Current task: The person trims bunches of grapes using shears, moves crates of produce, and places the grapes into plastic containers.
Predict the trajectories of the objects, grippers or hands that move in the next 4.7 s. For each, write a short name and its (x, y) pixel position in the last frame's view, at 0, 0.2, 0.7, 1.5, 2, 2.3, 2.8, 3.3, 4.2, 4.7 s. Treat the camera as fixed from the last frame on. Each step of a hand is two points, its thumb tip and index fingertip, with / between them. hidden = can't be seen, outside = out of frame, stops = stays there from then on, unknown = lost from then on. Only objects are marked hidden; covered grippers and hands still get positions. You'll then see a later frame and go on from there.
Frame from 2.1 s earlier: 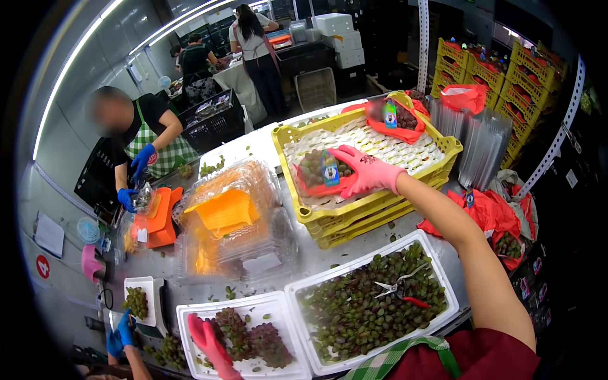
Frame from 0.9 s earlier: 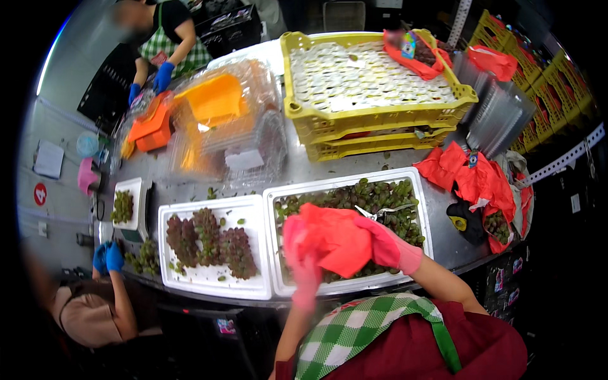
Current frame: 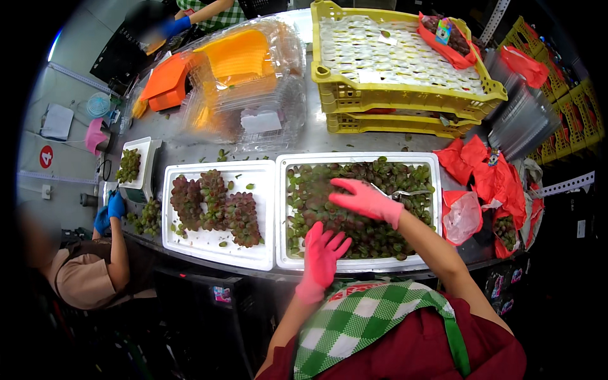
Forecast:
bunch of red-green grapes: (328, 207) (323, 219) (313, 239) (328, 242) (323, 251) (313, 252) (316, 252) (320, 253) (333, 255) (337, 256)
red-handled shears: (391, 196) (391, 196) (391, 196) (358, 223) (366, 211) (374, 239) (370, 241) (384, 232) (382, 229) (386, 226)
left hand: (314, 237)/(317, 221) (307, 232)/(324, 219) (281, 245)/(312, 211) (297, 229)/(331, 222) (303, 220)/(331, 226) (280, 244)/(317, 215) (280, 255)/(315, 212) (301, 231)/(324, 226) (306, 237)/(343, 225) (333, 226)/(352, 221)
right hand: (333, 199)/(333, 178) (332, 247)/(324, 217) (395, 234)/(410, 189) (348, 240)/(357, 211) (367, 238)/(363, 217) (410, 243)/(402, 217) (409, 245)/(402, 219) (417, 243)/(419, 220) (417, 234)/(411, 209) (416, 233)/(408, 211)

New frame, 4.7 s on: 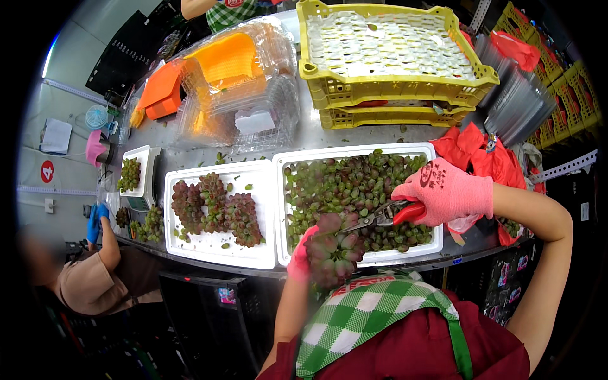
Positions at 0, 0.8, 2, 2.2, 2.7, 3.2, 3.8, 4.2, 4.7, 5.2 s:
bunch of red-green grapes: (334, 249) (326, 232) (340, 208) (334, 214) (317, 238) (322, 244) (314, 246) (318, 246) (328, 245) (330, 243)
red-handled shears: (382, 216) (375, 201) (369, 185) (351, 173) (353, 198) (357, 190) (376, 213) (363, 221) (371, 218) (384, 213)
left hand: (331, 220)/(350, 214) (297, 235)/(328, 208) (329, 225)/(308, 202) (284, 229)/(299, 202) (316, 233)/(323, 205) (326, 224)/(319, 206) (287, 234)/(311, 214) (297, 235)/(325, 214) (295, 231)/(329, 206) (292, 234)/(329, 206)
right hand: (414, 222)/(405, 200) (378, 234)/(373, 216) (371, 207)/(356, 202) (363, 209)/(340, 203) (350, 233)/(347, 196) (355, 219)/(358, 177) (420, 215)/(420, 192) (412, 231)/(391, 207) (388, 225)/(387, 220) (421, 223)/(419, 198)

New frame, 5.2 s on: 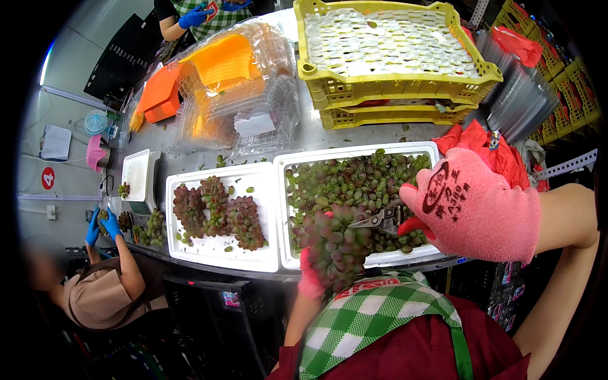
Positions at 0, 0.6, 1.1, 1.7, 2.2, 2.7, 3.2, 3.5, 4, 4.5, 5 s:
bunch of red-green grapes: (333, 246) (342, 242) (332, 226) (353, 215) (341, 224) (337, 228) (330, 226) (329, 227) (331, 228) (331, 228) (340, 228)
red-handled shears: (388, 218) (395, 218) (375, 184) (372, 172) (377, 200) (329, 203) (387, 205) (389, 201) (381, 203) (384, 205) (390, 202)
left hand: (295, 238)/(332, 209) (308, 235)/(345, 212) (299, 227)/(327, 202) (308, 224)/(323, 200) (307, 232)/(331, 206) (323, 234)/(308, 218) (320, 238)/(307, 210) (325, 240)/(303, 213) (318, 239)/(307, 211) (326, 242)/(307, 210) (331, 239)/(312, 214)
right hand: (425, 228)/(423, 202) (435, 224)/(429, 201) (374, 216)/(370, 201) (378, 204)/(361, 203) (378, 227)/(383, 190) (343, 228)/(353, 199) (417, 223)/(409, 189) (424, 196)/(417, 176) (418, 199)/(408, 175) (424, 202)/(413, 182) (423, 214)/(427, 193)

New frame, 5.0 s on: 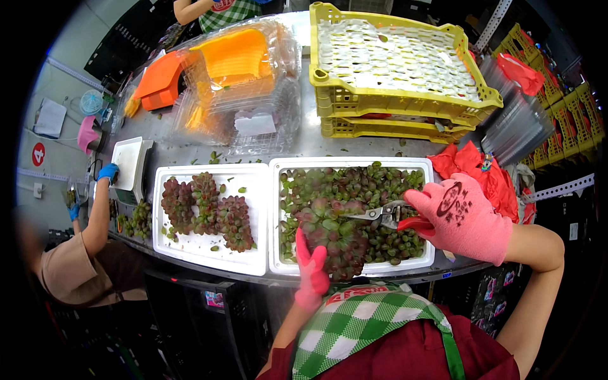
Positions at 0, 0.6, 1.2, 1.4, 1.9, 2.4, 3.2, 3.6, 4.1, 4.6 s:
red-handled shears: (388, 215) (387, 218) (378, 219) (386, 221) (386, 222) (385, 220) (385, 214) (385, 212) (383, 230) (381, 231)
left hand: (324, 247)/(306, 220) (324, 246)/(299, 220) (322, 246)/(297, 221) (317, 246)/(296, 223) (322, 249)/(295, 221) (321, 246)/(298, 222) (312, 246)/(314, 217) (308, 241)/(323, 214) (318, 241)/(309, 215) (311, 241)/(320, 219)
right hand: (419, 229)/(425, 208) (412, 234)/(419, 208) (407, 229)/(413, 210) (412, 243)/(416, 217) (408, 245)/(419, 221) (405, 242)/(415, 219) (424, 202)/(414, 184) (417, 219)/(416, 198) (422, 226)/(411, 206) (413, 240)/(405, 213)

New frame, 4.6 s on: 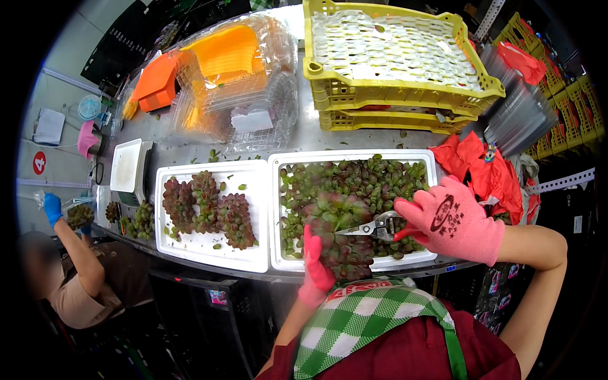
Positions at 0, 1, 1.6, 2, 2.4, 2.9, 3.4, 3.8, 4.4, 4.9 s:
red-handled shears: (382, 226) (381, 184) (388, 212) (388, 213) (387, 214) (392, 221) (389, 220) (392, 209) (384, 218) (381, 218)
left hand: (311, 237)/(320, 214) (319, 248)/(314, 212) (300, 247)/(338, 214) (317, 245)/(337, 209) (319, 247)/(339, 211) (322, 244)/(339, 207) (319, 245)/(339, 213) (295, 229)/(338, 206) (322, 238)/(339, 216) (321, 242)/(329, 222)
right hand: (415, 236)/(406, 208) (377, 221)/(362, 207) (415, 223)/(411, 190) (429, 206)/(417, 185) (427, 201)/(418, 190) (421, 237)/(428, 210) (418, 233)/(425, 209) (404, 236)/(404, 207) (412, 233)/(415, 207) (415, 222)/(413, 199)

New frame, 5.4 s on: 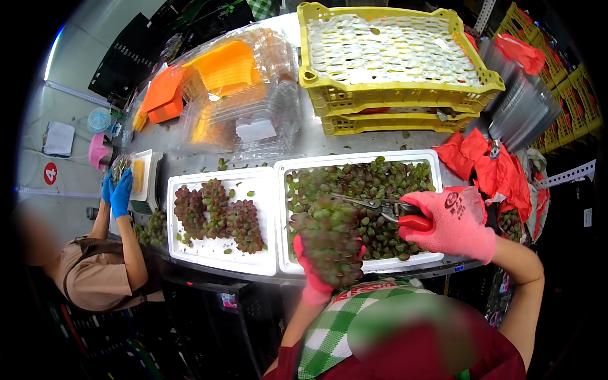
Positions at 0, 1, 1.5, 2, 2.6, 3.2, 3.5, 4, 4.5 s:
bunch of red-green grapes: (330, 240) (311, 241) (314, 246) (316, 246) (327, 228) (319, 241) (320, 242) (321, 226) (329, 214)
red-handled shears: (385, 208) (390, 240) (386, 242) (382, 238) (380, 220) (381, 238) (380, 235) (384, 222) (361, 190)
left hand: (297, 239)/(337, 220) (277, 238)/(299, 207) (293, 244)/(301, 212) (289, 236)/(306, 210) (301, 234)/(325, 207) (310, 233)/(314, 207) (296, 232)/(315, 206) (316, 230)/(321, 206) (309, 221)/(322, 197)
right hand: (405, 237)/(408, 208) (400, 265)/(399, 236) (400, 267)/(402, 238) (395, 259)/(397, 229) (373, 241)/(372, 218) (409, 258)/(410, 224) (409, 252)/(411, 222) (389, 249)/(387, 223) (356, 219)/(352, 205)

